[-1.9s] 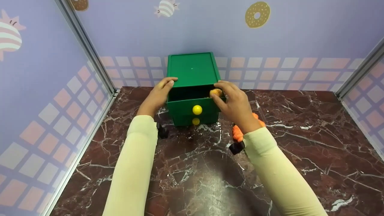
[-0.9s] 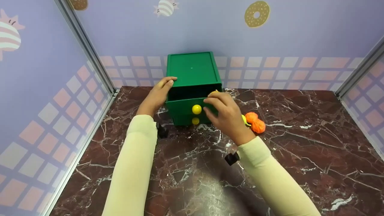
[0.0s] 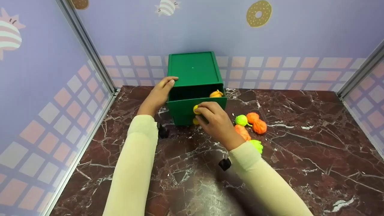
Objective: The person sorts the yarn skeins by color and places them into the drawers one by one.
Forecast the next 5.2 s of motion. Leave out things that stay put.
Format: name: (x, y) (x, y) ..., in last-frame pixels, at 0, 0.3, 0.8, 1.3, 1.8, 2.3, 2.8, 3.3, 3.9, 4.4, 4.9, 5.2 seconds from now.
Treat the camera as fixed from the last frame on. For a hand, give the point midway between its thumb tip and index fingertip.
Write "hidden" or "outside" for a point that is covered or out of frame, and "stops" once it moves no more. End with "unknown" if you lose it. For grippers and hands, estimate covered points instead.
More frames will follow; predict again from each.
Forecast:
green top drawer with yellow knob: (197, 105) (197, 105) (196, 103) (196, 100) (196, 98) (196, 95) stops
right hand: (194, 111) (193, 111) (193, 108) (193, 104) (193, 100) (192, 97) (193, 94) (193, 94) (195, 97) (197, 104) (194, 107) (192, 108)

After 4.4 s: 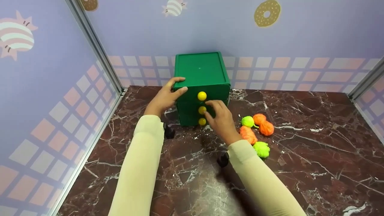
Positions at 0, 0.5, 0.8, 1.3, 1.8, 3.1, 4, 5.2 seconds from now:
green middle drawer with yellow knob: (202, 109) (202, 109) (201, 109) (201, 108) (202, 109) (204, 121) (203, 125) (204, 127)
right hand: (203, 105) (200, 108) (198, 109) (197, 109) (197, 109) (198, 123) (198, 129) (200, 131)

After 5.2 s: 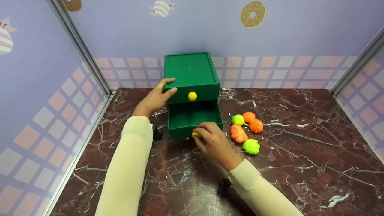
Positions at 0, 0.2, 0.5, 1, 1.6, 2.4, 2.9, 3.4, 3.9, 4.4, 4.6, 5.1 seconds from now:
light orange yarn skein: (239, 134) (239, 134) (239, 134) (239, 134) (239, 134) (237, 130) (236, 131) (236, 131) (238, 121) (234, 113) (231, 111) (224, 110)
left hand: (174, 81) (174, 81) (174, 81) (174, 81) (174, 81) (174, 81) (171, 78) stops
right hand: (192, 131) (195, 127) (205, 119) (219, 112) (229, 114) (231, 126) (231, 129) (232, 129) (233, 119) (231, 112) (228, 110) (220, 109)

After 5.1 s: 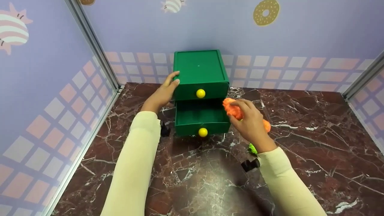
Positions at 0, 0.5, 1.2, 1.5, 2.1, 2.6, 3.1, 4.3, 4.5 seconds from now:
light orange yarn skein: (233, 109) (225, 108) (219, 110) (218, 110) (216, 118) stops
right hand: (228, 108) (220, 108) (215, 110) (214, 110) (214, 111) (216, 110) (224, 107) (240, 108) (244, 109)

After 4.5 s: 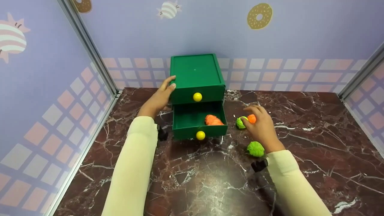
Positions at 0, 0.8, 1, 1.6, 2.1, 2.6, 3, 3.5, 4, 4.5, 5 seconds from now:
bright orange two-lobed yarn skein: (253, 119) (253, 119) (253, 119) (253, 119) (262, 120) (260, 120) (260, 121) (262, 119) (260, 116) (259, 115) (255, 115)
right hand: (240, 112) (247, 115) (248, 115) (251, 116) (254, 120) (254, 123) (255, 124) (258, 120) (257, 116) (255, 115) (252, 114)

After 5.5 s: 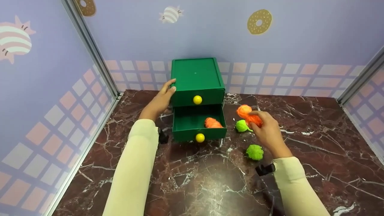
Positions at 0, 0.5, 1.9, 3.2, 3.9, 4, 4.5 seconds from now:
bright orange two-lobed yarn skein: (249, 116) (245, 115) (231, 119) (214, 120) (207, 119) (205, 118) (199, 120)
right hand: (247, 116) (243, 116) (230, 120) (214, 121) (205, 119) (204, 118) (198, 119)

